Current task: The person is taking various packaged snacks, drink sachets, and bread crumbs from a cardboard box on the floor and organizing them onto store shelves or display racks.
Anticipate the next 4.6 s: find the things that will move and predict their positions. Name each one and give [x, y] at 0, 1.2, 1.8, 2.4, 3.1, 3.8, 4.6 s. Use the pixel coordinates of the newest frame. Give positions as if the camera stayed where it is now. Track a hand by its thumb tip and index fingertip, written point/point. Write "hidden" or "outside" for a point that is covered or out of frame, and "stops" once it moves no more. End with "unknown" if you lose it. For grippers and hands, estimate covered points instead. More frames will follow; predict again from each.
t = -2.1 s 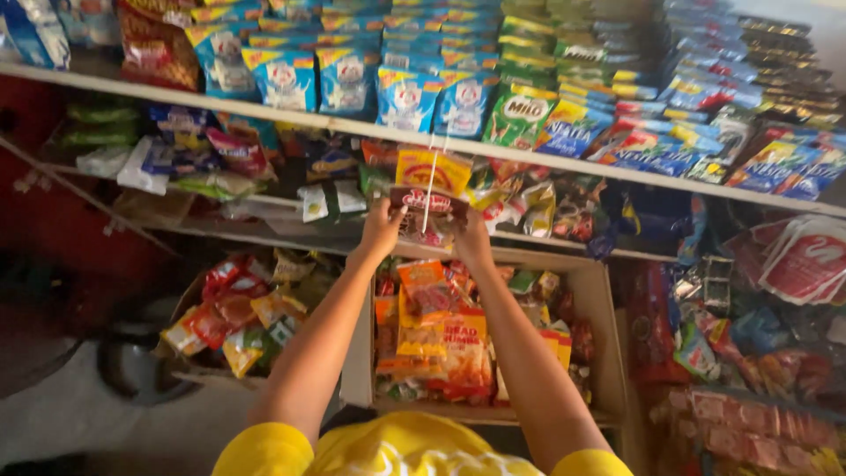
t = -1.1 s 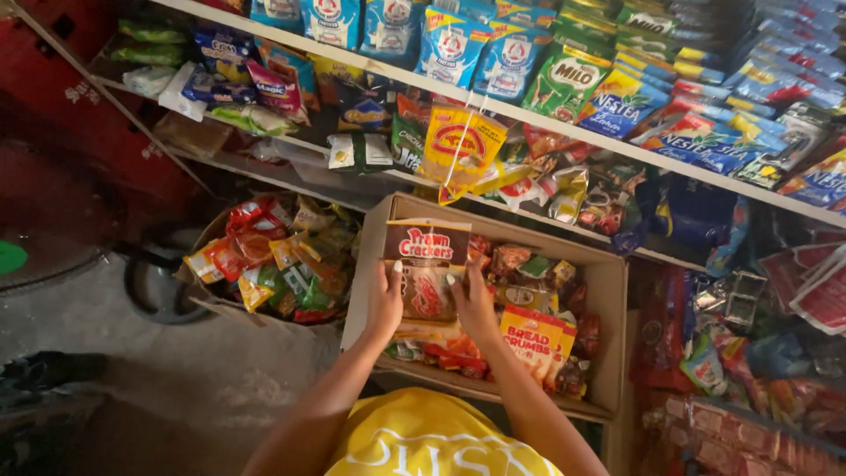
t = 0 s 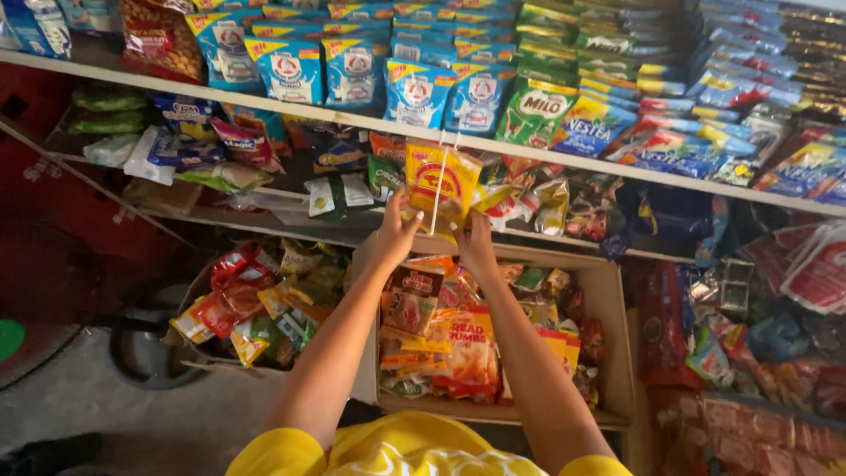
yellow packet with red logo: [440, 189] [422, 295] [439, 273] stops
yellow packet with red logo: hidden [442, 184] [442, 184] [446, 193] [430, 280] [432, 313] [432, 313]
left hand: [425, 212]/[403, 186] [393, 324]/[386, 302] [413, 257]/[393, 234] [422, 201]/[408, 189] [398, 290]/[392, 270] [406, 272]/[383, 241] [418, 221]/[418, 209]
right hand: [454, 225]/[467, 209] [450, 328]/[446, 308] [473, 294]/[486, 258] [463, 226]/[469, 214] [446, 306]/[445, 286] [472, 291]/[474, 283] [457, 238]/[466, 226]

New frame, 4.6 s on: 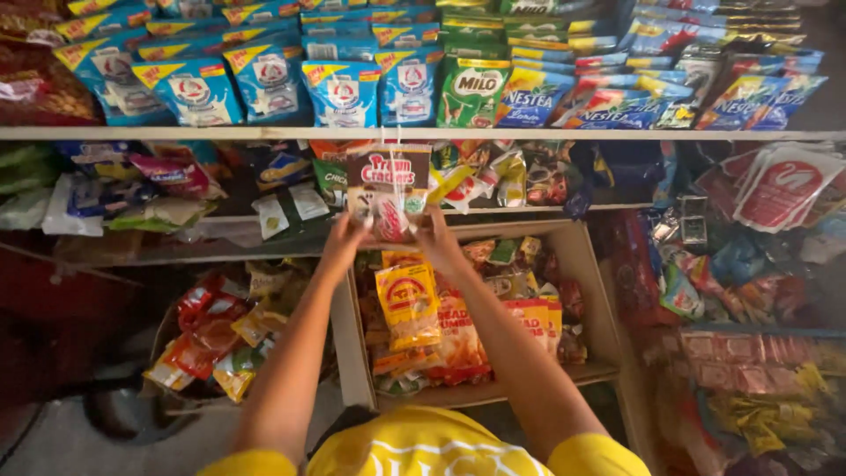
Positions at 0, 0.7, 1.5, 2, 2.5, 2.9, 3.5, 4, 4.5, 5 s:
brown prawn crackers packet: [387, 192] [387, 199] [390, 235] [402, 310] [414, 324] [439, 338] stops
red and white soy sauce pouch: [783, 189] [783, 189] [783, 189] [783, 189] [783, 189] [783, 189] [783, 189] outside outside [832, 159]
white wire display hook: hidden hidden hidden hidden hidden hidden outside [838, 164] [764, 165] [747, 170]
left hand: [369, 222]/[366, 209] [367, 227]/[362, 228] [375, 273]/[368, 257] [381, 349]/[370, 321] [411, 351]/[387, 320] [517, 328]/[507, 300] [671, 257]/[670, 229] [671, 252]/[673, 228] [706, 202]/[711, 192] [768, 113]/[831, 96]
right hand: [414, 230]/[420, 216] [424, 229]/[425, 213] [421, 269]/[423, 252] [433, 338]/[439, 320] [467, 356]/[475, 340] [686, 294]/[691, 290] outside outside [792, 186]/[778, 189] [750, 188]/[744, 198]

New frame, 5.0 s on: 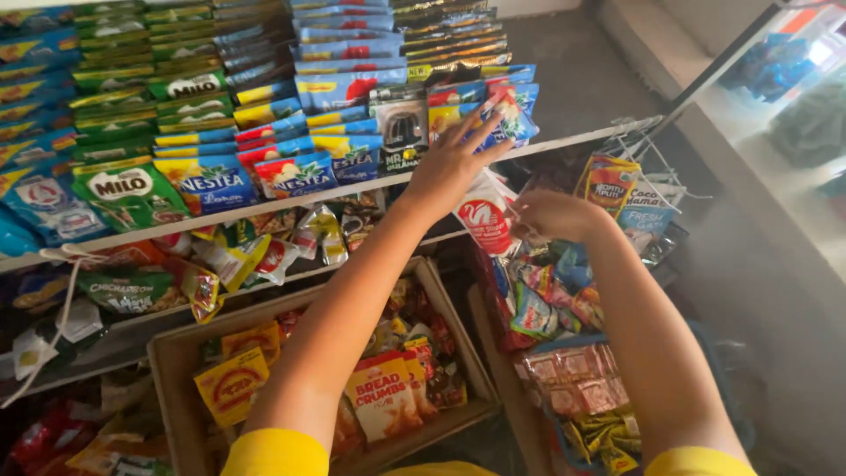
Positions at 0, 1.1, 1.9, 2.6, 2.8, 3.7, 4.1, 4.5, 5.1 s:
red and white soy sauce pouch: [486, 218] [493, 272] [476, 302] [277, 341] [237, 308] [232, 281] [237, 289] [237, 311] [207, 418]
white wire display hook: [508, 202] [538, 249] [515, 286] [236, 346] [182, 324] [177, 291] [186, 289] stops
left hand: [468, 159]/[510, 134] [505, 140]/[529, 100] [493, 177]/[519, 148] [241, 291]/[237, 270] [69, 334]/[31, 309] [25, 348]/[52, 334] [223, 326]/[221, 312] [252, 331]/[262, 322] [234, 428]/[222, 405]
right hand: [515, 220]/[515, 230] [531, 243]/[516, 242] [509, 282]/[491, 278] [310, 302]/[288, 301] [268, 273]/[247, 273] [258, 253]/[235, 250] [272, 320]/[267, 304] [265, 342]/[279, 308] [268, 427]/[261, 397]

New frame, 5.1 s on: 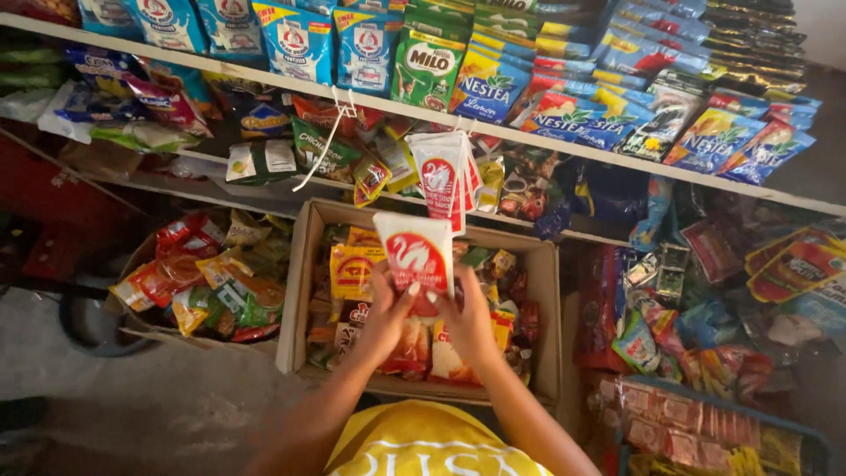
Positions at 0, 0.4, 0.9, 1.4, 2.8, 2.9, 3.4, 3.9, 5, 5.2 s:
red and white soy sauce pouch: [416, 263] [421, 305] [471, 249] stops
red and white soy sauce pouch: [438, 178] [438, 178] [438, 178] [438, 160] [435, 287] [441, 271] [449, 250] [449, 250] hidden hidden
red and white soy sauce pouch: hidden hidden hidden hidden [430, 156] [430, 156] [452, 159] [443, 179] [413, 234] [425, 250]
left hand: [413, 283]/[399, 262] [424, 325]/[407, 306] [421, 244]/[402, 231] [429, 180]/[426, 179] [436, 305]/[429, 306] [442, 290]/[438, 286] [438, 170]/[422, 156] [438, 197]/[435, 192] [413, 256]/[411, 243] [418, 266]/[422, 260]
right hand: [435, 297]/[441, 271] [430, 333]/[434, 305] [480, 275]/[483, 260] [442, 204]/[456, 193] [438, 318]/[442, 308] [443, 304]/[440, 299] [468, 206]/[486, 177] [450, 221]/[462, 199] [438, 273]/[448, 236] [441, 289]/[445, 257]

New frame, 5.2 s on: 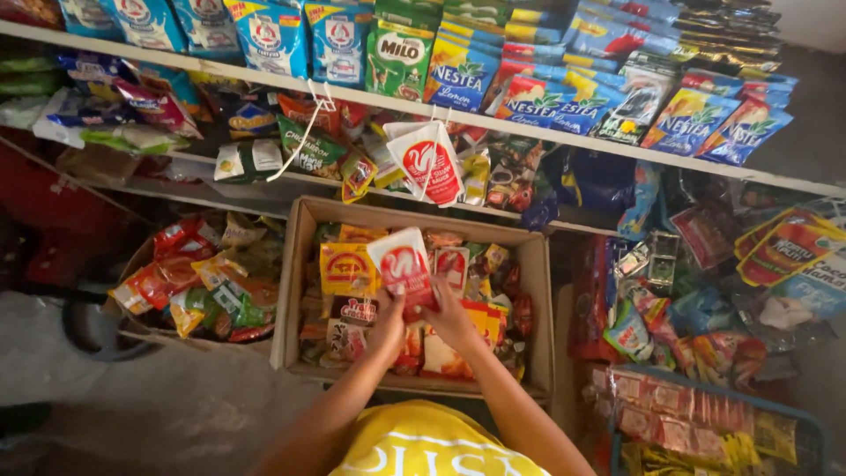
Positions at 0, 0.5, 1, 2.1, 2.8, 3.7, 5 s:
red and white soy sauce pouch: [403, 270] [426, 265] [426, 265] hidden hidden hidden hidden
red and white soy sauce pouch: [427, 164] [427, 164] [410, 180] [389, 260] [420, 259] [420, 259] hidden
red and white soy sauce pouch: hidden hidden [420, 146] [420, 146] [420, 146] [416, 196] [428, 278]
left hand: [396, 286]/[401, 279] [403, 219]/[384, 204] [408, 182]/[410, 177] [384, 260]/[381, 249] [398, 174]/[377, 156] [403, 187]/[399, 185] [426, 136]/[398, 112]
right hand: [419, 309]/[423, 276] [478, 255]/[488, 228] [437, 212]/[442, 193] [408, 277]/[412, 249] [456, 199]/[475, 167] [417, 218]/[433, 184] [464, 150]/[476, 120]

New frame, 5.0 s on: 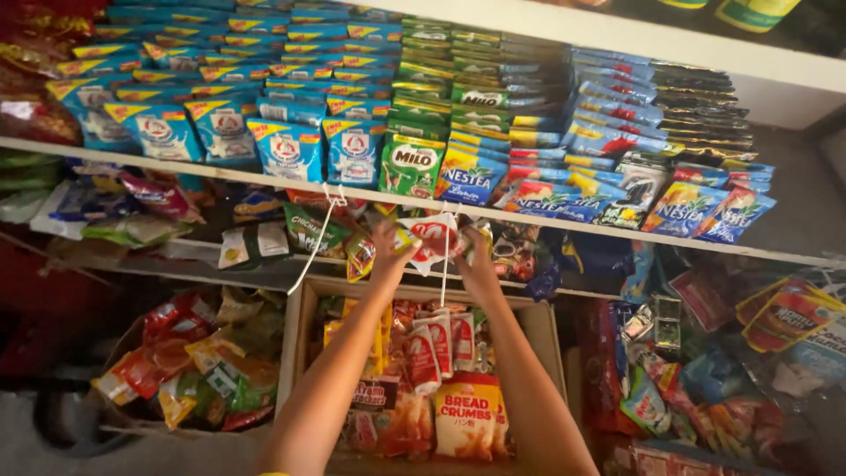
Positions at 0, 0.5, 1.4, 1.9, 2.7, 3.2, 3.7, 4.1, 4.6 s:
red and white soy sauce pouch: [435, 241] [421, 279] [399, 367] [430, 366] [420, 342] stops
bunch of Coco Mama pouches on a hook: [813, 357] [813, 357] [813, 357] [813, 357] [813, 357] [813, 357] [810, 357] [838, 359] outside
left hand: [415, 243]/[387, 216] [416, 270]/[404, 250] [393, 360]/[382, 334] [438, 362]/[429, 344] [543, 395]/[538, 380] [512, 397]/[510, 395] [488, 387]/[483, 381] [493, 388]/[489, 386] [499, 386]/[499, 382]
right hand: [454, 254]/[465, 225] [427, 285]/[438, 257] [416, 387]/[428, 336] [458, 383]/[481, 346] outside outside outside outside outside

